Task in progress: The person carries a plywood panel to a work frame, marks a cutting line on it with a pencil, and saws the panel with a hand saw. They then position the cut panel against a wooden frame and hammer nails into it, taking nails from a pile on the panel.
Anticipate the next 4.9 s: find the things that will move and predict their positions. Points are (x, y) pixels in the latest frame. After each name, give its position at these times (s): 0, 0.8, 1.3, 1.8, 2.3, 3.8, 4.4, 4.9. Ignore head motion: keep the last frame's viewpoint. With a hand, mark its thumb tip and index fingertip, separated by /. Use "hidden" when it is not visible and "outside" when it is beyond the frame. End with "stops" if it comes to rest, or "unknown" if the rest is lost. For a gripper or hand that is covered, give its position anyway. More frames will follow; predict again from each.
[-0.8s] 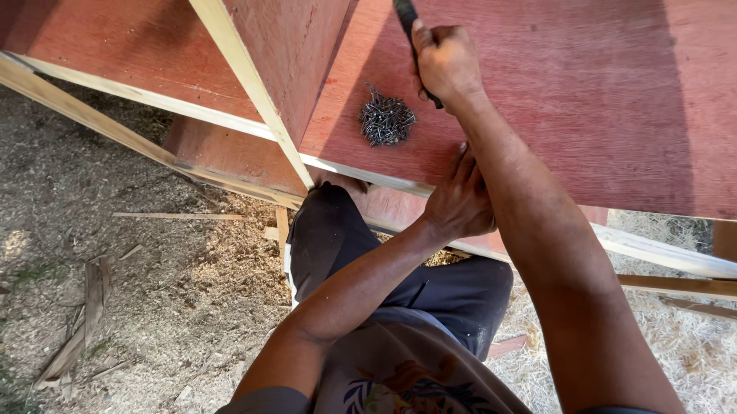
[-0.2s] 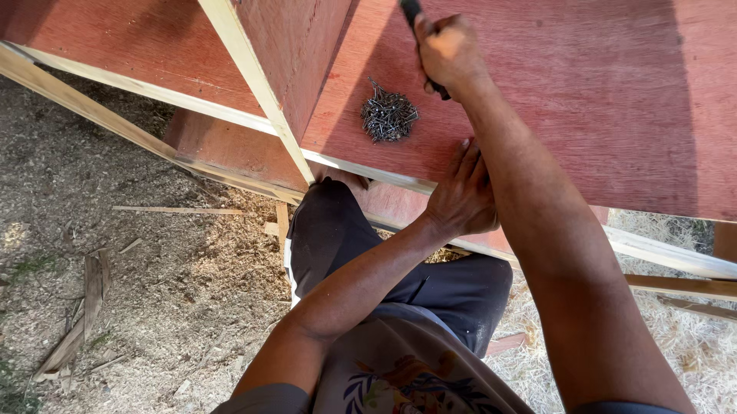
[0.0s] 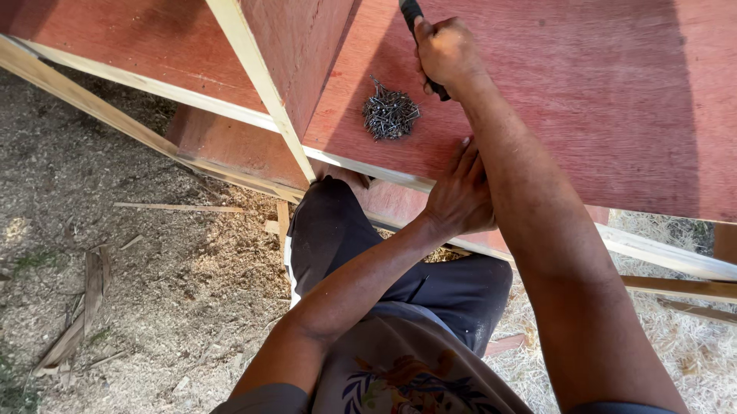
hammer with black grip: (410, 9) (407, 11) (421, 6) (430, 16) (437, 18) (440, 18) (413, 33) (419, 27)
reddish plywood panel: (555, 92) (543, 125) stops
left hand: (512, 194)/(504, 150) (365, 85)/(367, 79) (372, 87)/(356, 78) (359, 76)/(355, 82) (368, 75)/(360, 77) (364, 11)/(365, 6) (386, 28)/outside (389, 31)/(355, 8)
right hand: (419, 19)/(420, 59) (415, 19)/(421, 57) (436, 17)/(428, 54) (436, 42)/(430, 73) (443, 41)/(434, 74) (446, 43)/(435, 75) (423, 67)/(422, 94) (434, 62)/(428, 90)

